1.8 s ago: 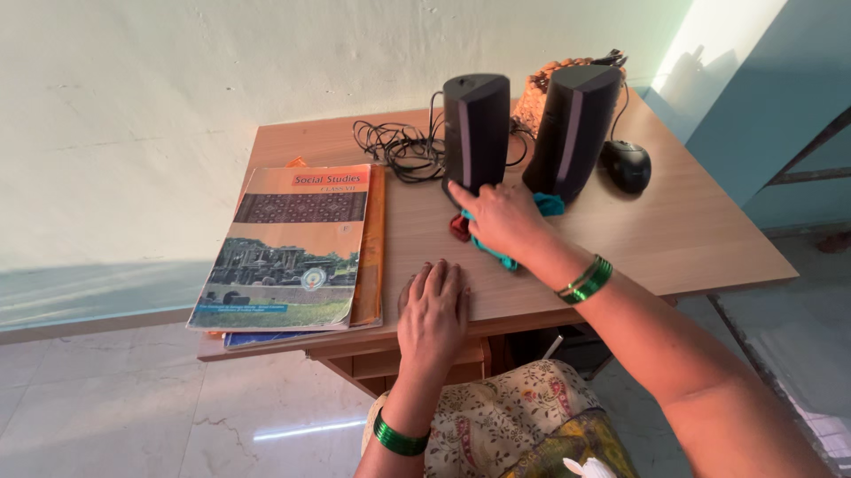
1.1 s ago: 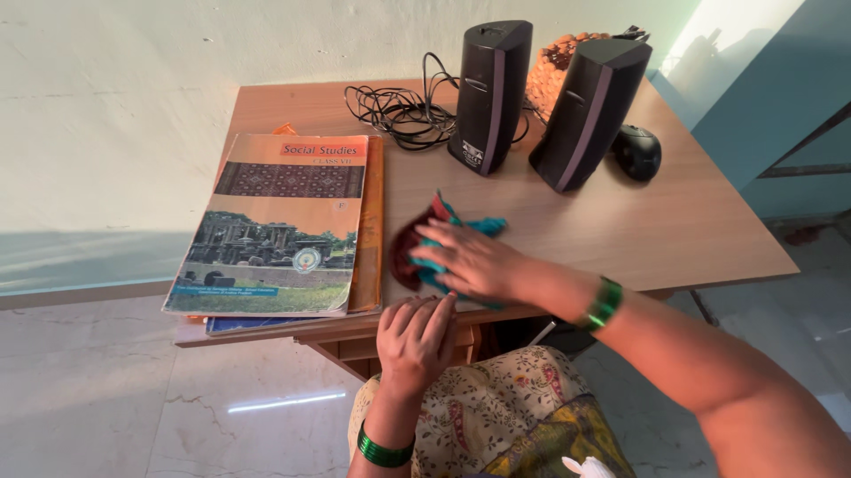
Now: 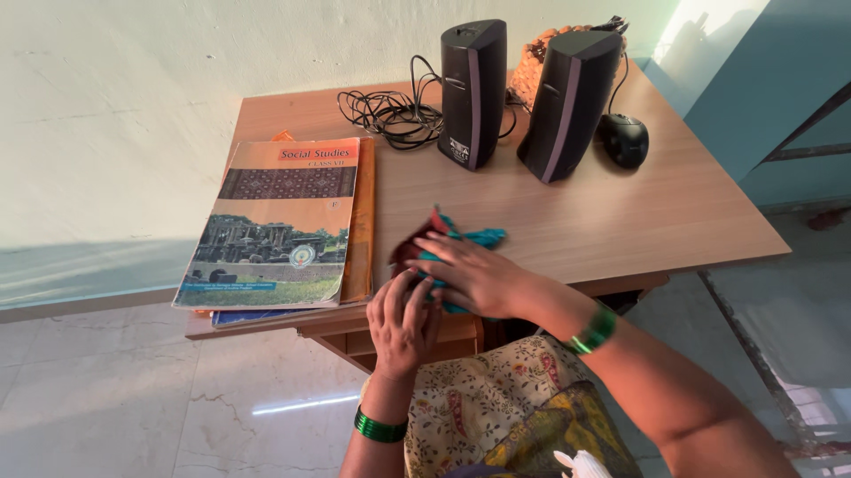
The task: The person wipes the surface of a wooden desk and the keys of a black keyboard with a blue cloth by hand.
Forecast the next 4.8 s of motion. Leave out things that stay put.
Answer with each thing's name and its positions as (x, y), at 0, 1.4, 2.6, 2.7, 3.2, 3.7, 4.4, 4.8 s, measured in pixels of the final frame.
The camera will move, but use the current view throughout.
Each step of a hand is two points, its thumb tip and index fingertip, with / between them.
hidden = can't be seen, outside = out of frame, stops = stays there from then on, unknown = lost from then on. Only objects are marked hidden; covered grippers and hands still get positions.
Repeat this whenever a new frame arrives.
teal and maroon cloth: (440, 256) (525, 225) stops
stack of books with Social Studies textbook: (279, 222) (289, 222) (294, 222) (302, 226) (334, 252) (341, 253) (353, 252) (359, 254)
left hand: (436, 296)/(428, 277) (374, 305)/(342, 262) (367, 282)/(359, 257) (376, 284)/(366, 263) (424, 327)/(413, 298) (306, 300)/(254, 282) (324, 304)/(269, 285) (310, 310)/(276, 284)
right hand: (435, 297)/(413, 261) (502, 240)/(505, 210) (501, 240)/(504, 208) (502, 240)/(505, 209) (501, 239)/(504, 209) (502, 240)/(506, 209) (503, 240)/(506, 209) (501, 240)/(510, 201)

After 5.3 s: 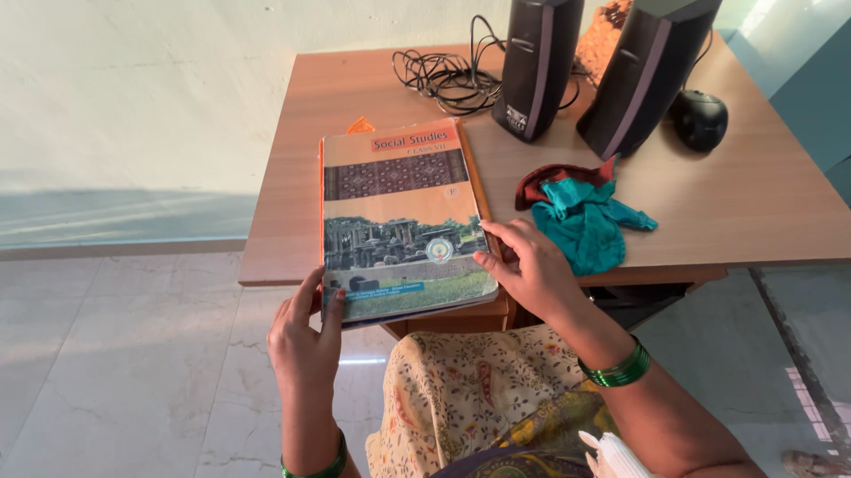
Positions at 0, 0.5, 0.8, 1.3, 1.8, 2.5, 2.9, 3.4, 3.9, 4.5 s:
teal and maroon cloth: (578, 215) (578, 215) (578, 215) (570, 214) (568, 216) (487, 206) (405, 127) outside (358, 139) (459, 240)
stack of books with Social Studies textbook: (402, 220) (398, 222) (398, 230) (397, 229) (396, 234) (337, 293) (184, 289) (142, 276) (167, 258) (239, 260)
left hand: (338, 294)/(319, 271) (338, 308)/(318, 288) (304, 359)/(324, 355) (366, 329)/(402, 306) (394, 317)/(405, 318) (335, 394)/(332, 351) (301, 405)/(298, 354) (281, 406)/(277, 353) (265, 405)/(260, 348) (258, 393)/(249, 333)
right hand: (476, 257)/(484, 224) (473, 269)/(481, 227) (525, 236)/(535, 201) (536, 241)/(546, 191) (539, 236)/(544, 190) (471, 229)/(446, 195) (397, 146)/(379, 114) (380, 15)/outside (337, 175)/(308, 148) (460, 278)/(421, 255)

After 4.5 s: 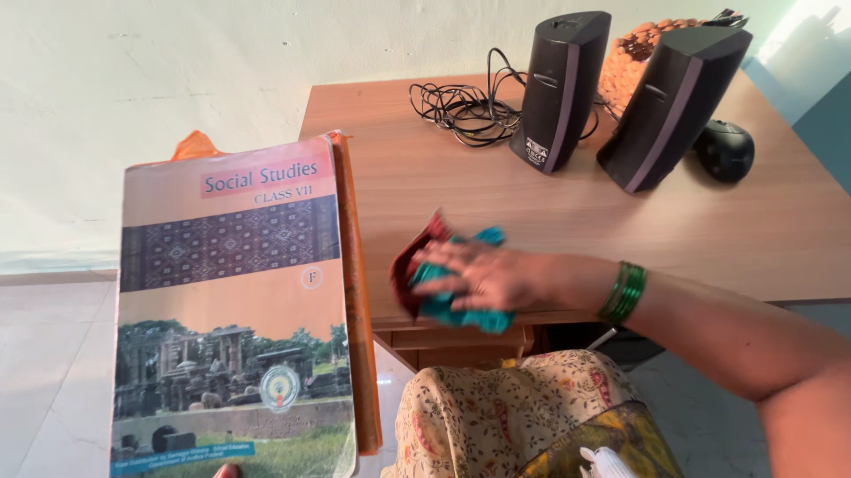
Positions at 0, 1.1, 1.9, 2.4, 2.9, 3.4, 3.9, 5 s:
teal and maroon cloth: (449, 275) (518, 260) (516, 258) (682, 233) (709, 214) (664, 144) (670, 151) (601, 206)
stack of books with Social Studies textbook: (237, 308) (343, 247) (350, 230) (336, 229) stops
black speaker: (672, 109) (672, 109) (672, 109) (672, 109) (672, 109) (672, 109) (672, 109) (598, 107)
left hand: (259, 441)/(249, 379) (322, 324)/(332, 306) (330, 329)/(314, 292) (428, 328)/(355, 297) (492, 267)/(490, 241) (485, 264)/(474, 241) stops
right hand: (454, 311)/(415, 290) (507, 288)/(489, 250) (498, 282)/(486, 242) (647, 244)/(649, 207) (694, 209)/(696, 180) (635, 140)/(649, 106) (643, 168)/(637, 128) (572, 204)/(576, 184)

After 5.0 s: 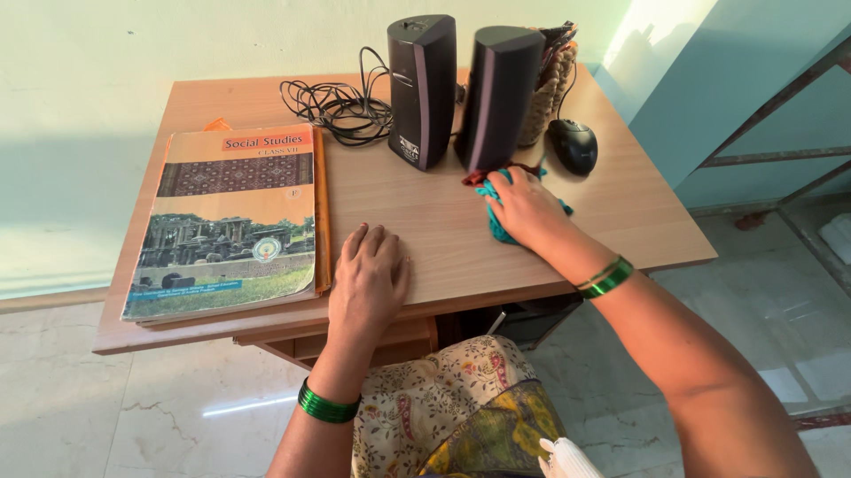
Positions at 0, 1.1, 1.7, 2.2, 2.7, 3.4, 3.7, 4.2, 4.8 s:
teal and maroon cloth: (513, 202) (526, 208) (530, 215) (530, 215) (530, 215) (530, 215) (530, 215) (433, 252) (634, 234)
black speaker: (422, 92) (422, 92) (422, 92) (413, 107) (408, 115) stops
black speaker: (497, 100) (478, 110) (478, 110) (478, 110) (477, 101) (476, 93) (466, 124) stops
left hand: (403, 257)/(390, 237) (392, 258)/(388, 225) (400, 261)/(393, 230) (406, 263)/(398, 235) (405, 263)/(398, 234) (402, 261)/(396, 236) (400, 261)/(394, 230) (394, 250)/(378, 205) (391, 261)/(391, 220)
right hand: (488, 199)/(492, 180) (500, 220)/(497, 186) (434, 92)/(431, 10) unknown

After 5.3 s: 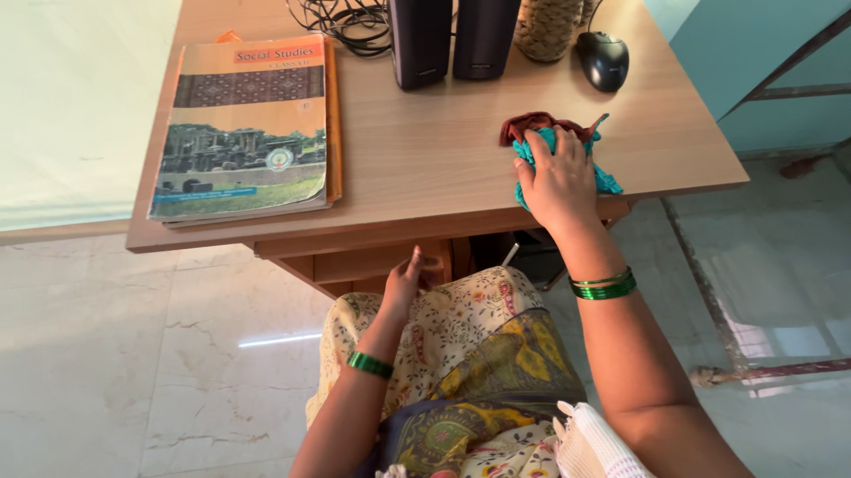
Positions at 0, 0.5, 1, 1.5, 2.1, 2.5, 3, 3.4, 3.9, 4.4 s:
teal and maroon cloth: (553, 157) (551, 153) (550, 153) (551, 151) (548, 152) (553, 135) (615, 204) (600, 245) (615, 254) (631, 248)
wooden sliding keyboard tray: (443, 231) (447, 230) (452, 262) (456, 285) (451, 291) (440, 283) stops
left hand: (424, 249)/(433, 269) (413, 234)/(420, 234) (421, 292)/(430, 299) (425, 334)/(437, 338) (424, 336)/(439, 347) (432, 340)/(442, 343) (321, 305)/(295, 283) (344, 305)/(293, 274) (318, 303)/(298, 287) (322, 303)/(297, 284)
right hand: (517, 162)/(531, 130) (517, 158)/(530, 127) (515, 155)/(528, 124) (514, 154)/(527, 124) (512, 152)/(523, 123) (520, 138)/(530, 111) (626, 197)/(613, 180) (602, 230)/(609, 214) (615, 238)/(623, 224) (627, 233)/(632, 221)

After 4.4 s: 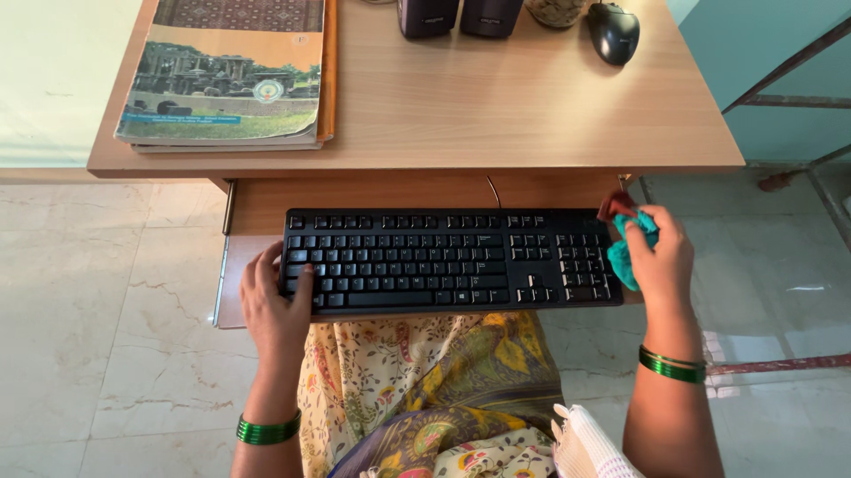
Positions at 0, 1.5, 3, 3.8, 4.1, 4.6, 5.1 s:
teal and maroon cloth: (629, 239) (554, 231) (537, 222) (595, 236) (576, 227) (541, 221) (577, 228)
right hand: (625, 225)/(632, 214) (546, 238)/(534, 218) (517, 225)/(507, 212) (571, 234)/(568, 227) (550, 233)/(547, 229) (517, 235)/(510, 232) (553, 234)/(551, 228)

